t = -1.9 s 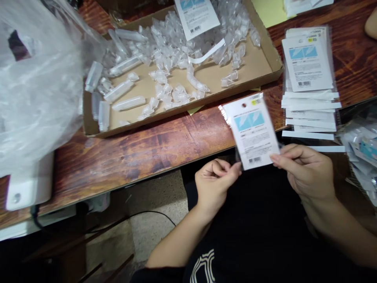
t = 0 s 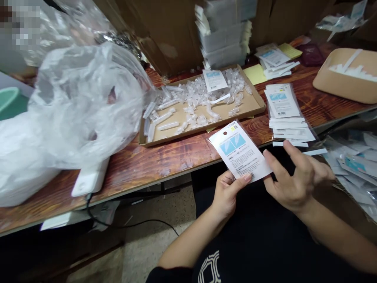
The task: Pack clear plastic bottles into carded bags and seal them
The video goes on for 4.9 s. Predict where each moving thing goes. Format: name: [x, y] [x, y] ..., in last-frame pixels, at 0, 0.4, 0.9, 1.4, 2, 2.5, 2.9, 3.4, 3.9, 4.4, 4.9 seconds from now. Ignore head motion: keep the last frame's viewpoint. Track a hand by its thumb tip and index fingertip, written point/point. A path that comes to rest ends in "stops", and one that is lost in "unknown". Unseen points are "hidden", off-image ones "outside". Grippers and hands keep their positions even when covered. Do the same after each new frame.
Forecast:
clear bag with printed card: [240, 154] [242, 183] [286, 231] [367, 275] outside outside hidden hidden hidden hidden hidden
clear bag with printed card: [216, 80] [216, 80] [216, 80] [216, 80] [216, 80] [216, 80] [216, 80] [214, 80] [217, 61] [260, 183] [265, 209]
white adhesive liner strip: [220, 99] hidden hidden hidden hidden hidden hidden hidden [198, 40] [240, 132] [257, 170]
left hand: [252, 175]/[251, 167] [281, 254]/[273, 230] [294, 242]/[272, 225] [371, 255]/[342, 230] outside outside [321, 126]/[324, 112] [223, 141]/[225, 139] [192, 136]/[179, 125] [250, 178]/[241, 166] [259, 215]/[252, 203]
right hand: [261, 168]/[257, 157] [283, 192]/[265, 189] [301, 250]/[291, 224] outside outside outside outside [225, 90]/[224, 82] [217, 38]/[214, 41] [295, 135]/[260, 146] [263, 199]/[271, 197]

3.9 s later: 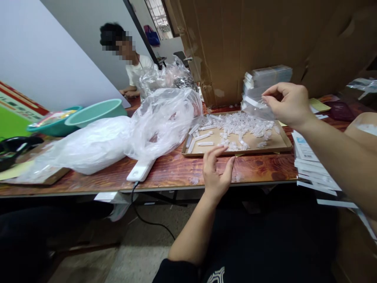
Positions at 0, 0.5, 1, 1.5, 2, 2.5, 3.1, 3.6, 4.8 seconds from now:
clear bag with printed card: [258, 108] [287, 208] [289, 237] [293, 238] [281, 228] [287, 166] [267, 176] [272, 175] [269, 172]
white adhesive liner strip: [254, 102] [273, 161] [279, 200] [293, 202] [279, 181] [276, 195] [273, 211] [268, 211] hidden
left hand: [234, 157]/[226, 147] [280, 199]/[270, 190] [282, 240]/[276, 227] [286, 227]/[293, 231] [268, 191]/[276, 195] [268, 171]/[275, 168] [267, 197]/[259, 203] [275, 196]/[270, 207] [278, 193]/[273, 202]
right hand: [263, 99]/[261, 100] [318, 173]/[290, 177] [288, 226]/[295, 228] [293, 225]/[297, 228] [289, 198]/[285, 198] [300, 172]/[300, 170] [294, 199]/[276, 198] [269, 208]/[274, 211] [275, 202]/[277, 209]

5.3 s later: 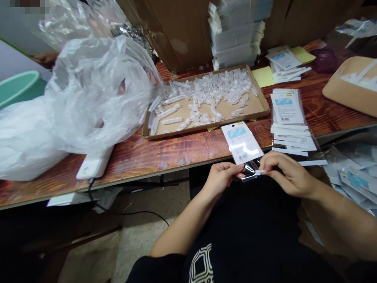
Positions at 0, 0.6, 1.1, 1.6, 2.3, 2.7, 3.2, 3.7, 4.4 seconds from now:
clear bag with printed card: [243, 144] [245, 142] [246, 141] [240, 148] [240, 154] [240, 152] [238, 150] [240, 150] [258, 159]
left hand: [246, 165]/[242, 173] [239, 159]/[241, 166] [235, 164]/[242, 161] [228, 171]/[235, 170] [233, 177]/[231, 177] [235, 174]/[229, 179] [236, 171]/[227, 180] [240, 170]/[231, 179] [258, 157]/[251, 153]
right hand: [266, 171]/[266, 176] outside [277, 158]/[267, 156] [257, 167]/[254, 168] [257, 176]/[260, 176] [255, 170]/[259, 172] [257, 167]/[264, 169] [249, 169]/[238, 163] [269, 168]/[267, 152]

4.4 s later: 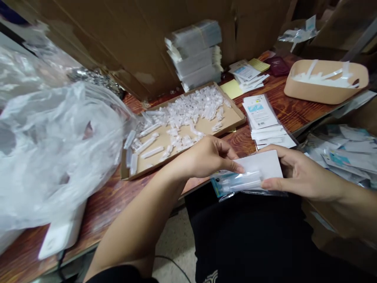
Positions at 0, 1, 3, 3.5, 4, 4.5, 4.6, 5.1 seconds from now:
clear bag with printed card: [247, 175] [313, 148] hidden hidden hidden hidden hidden hidden
small clear plastic bottle: hidden hidden hidden hidden [205, 117] [263, 97] [281, 103] [268, 124]
left hand: [247, 173]/[239, 170] [301, 159]/[283, 142] unknown
right hand: [259, 184]/[253, 165] [315, 144]/[310, 137] [233, 103]/[230, 103] [213, 103]/[214, 107] [209, 117]/[204, 119] [263, 101]/[262, 92] [280, 107]/[279, 98] [275, 135]/[267, 134]

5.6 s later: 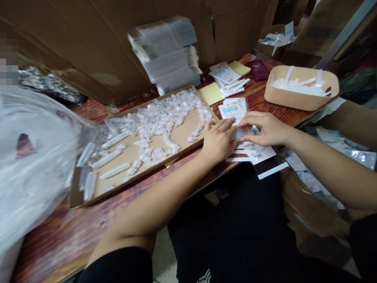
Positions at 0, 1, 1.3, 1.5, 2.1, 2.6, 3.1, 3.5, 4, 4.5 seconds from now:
clear bag with printed card: [233, 115] [233, 115] [230, 114] [237, 114] [214, 188] [200, 180] [196, 182] [199, 180] [198, 180] [202, 176]
white adhesive liner strip: hidden hidden hidden hidden [230, 232] [217, 214] [215, 218] [213, 224] [211, 221] [213, 219]
left hand: [237, 139]/[238, 129] [228, 130]/[232, 132] [226, 126]/[227, 132] [231, 125]/[231, 134] [211, 212]/[210, 204] [198, 206]/[191, 204] [207, 210]/[207, 216] [209, 210]/[212, 216] [208, 207]/[210, 215] [214, 206]/[215, 213]
right hand: [241, 139]/[236, 130] [240, 128]/[238, 129] [239, 125]/[239, 130] [245, 125]/[244, 133] [231, 205]/[221, 201] [225, 190]/[212, 196] [220, 201]/[212, 200] [214, 215]/[215, 221] [212, 216]/[215, 221] [217, 211]/[218, 218]

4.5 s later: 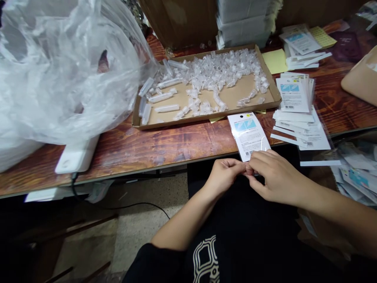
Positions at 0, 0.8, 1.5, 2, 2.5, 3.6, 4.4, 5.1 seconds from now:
clear bag with printed card: [249, 137] [249, 135] [250, 136] [250, 136] [250, 136] [249, 143] [248, 147] [260, 141]
white adhesive liner strip: [248, 175] [249, 176] outside hidden hidden hidden hidden hidden
left hand: [254, 165]/[249, 172] [251, 163]/[251, 170] [253, 159]/[245, 170] [236, 164]/[233, 171] [236, 162]/[235, 166] [234, 165]/[240, 162] [245, 175]/[237, 173] [249, 170]/[235, 164]
right hand: [252, 172]/[252, 177] [250, 171]/[252, 172] outside unknown

